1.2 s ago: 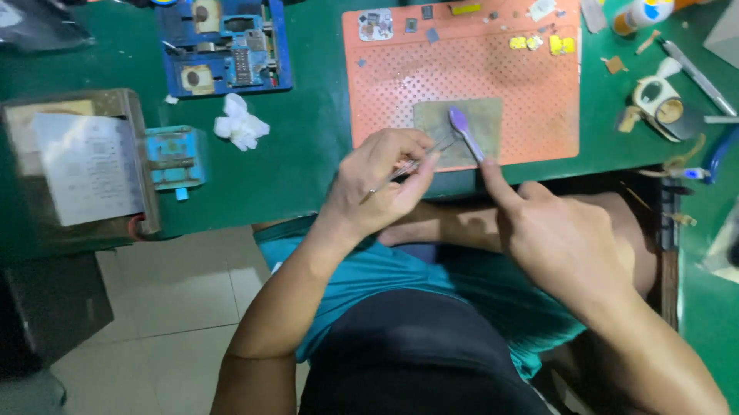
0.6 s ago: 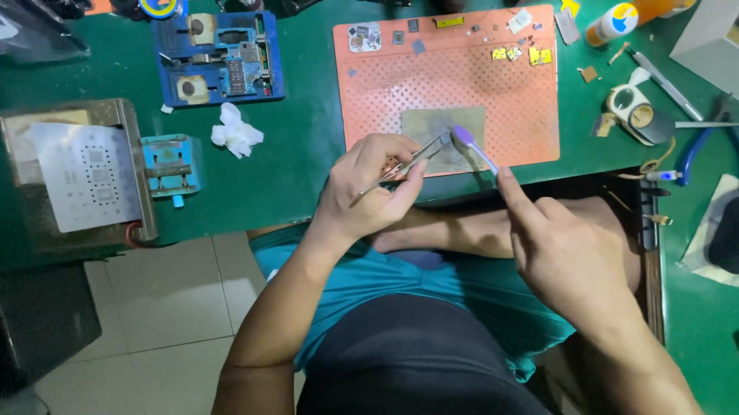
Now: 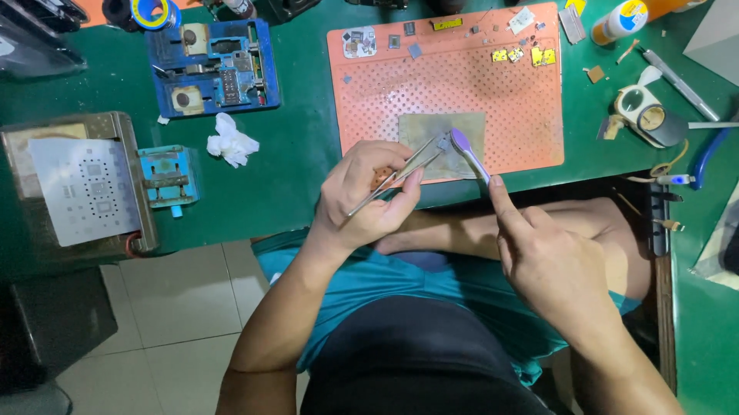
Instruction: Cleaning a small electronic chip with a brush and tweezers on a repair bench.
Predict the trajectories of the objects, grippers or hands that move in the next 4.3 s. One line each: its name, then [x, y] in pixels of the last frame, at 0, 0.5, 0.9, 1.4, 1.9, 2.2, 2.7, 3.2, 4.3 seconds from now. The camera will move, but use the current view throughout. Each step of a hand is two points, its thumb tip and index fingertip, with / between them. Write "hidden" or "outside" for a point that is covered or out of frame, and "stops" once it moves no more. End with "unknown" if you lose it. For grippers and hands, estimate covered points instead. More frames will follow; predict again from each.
purple and white toothbrush: [477, 166] [477, 164] [477, 165] [478, 165] [477, 165] [477, 162] [465, 179] [470, 183] [603, 185]
left hand: [418, 172]/[398, 165] [422, 175]/[406, 166] [420, 173]/[405, 156] [420, 173]/[407, 155] [416, 168]/[406, 156] [414, 170]/[403, 170] [410, 171]/[398, 169] [411, 174]/[401, 173] [417, 178]/[406, 180]
right hand: [502, 237]/[495, 178] [502, 237]/[496, 178] [504, 237]/[495, 178] [503, 236]/[496, 177] [502, 235]/[495, 177] [500, 236]/[495, 177] [500, 244]/[478, 187] [511, 248]/[484, 190] [613, 247]/[628, 192]

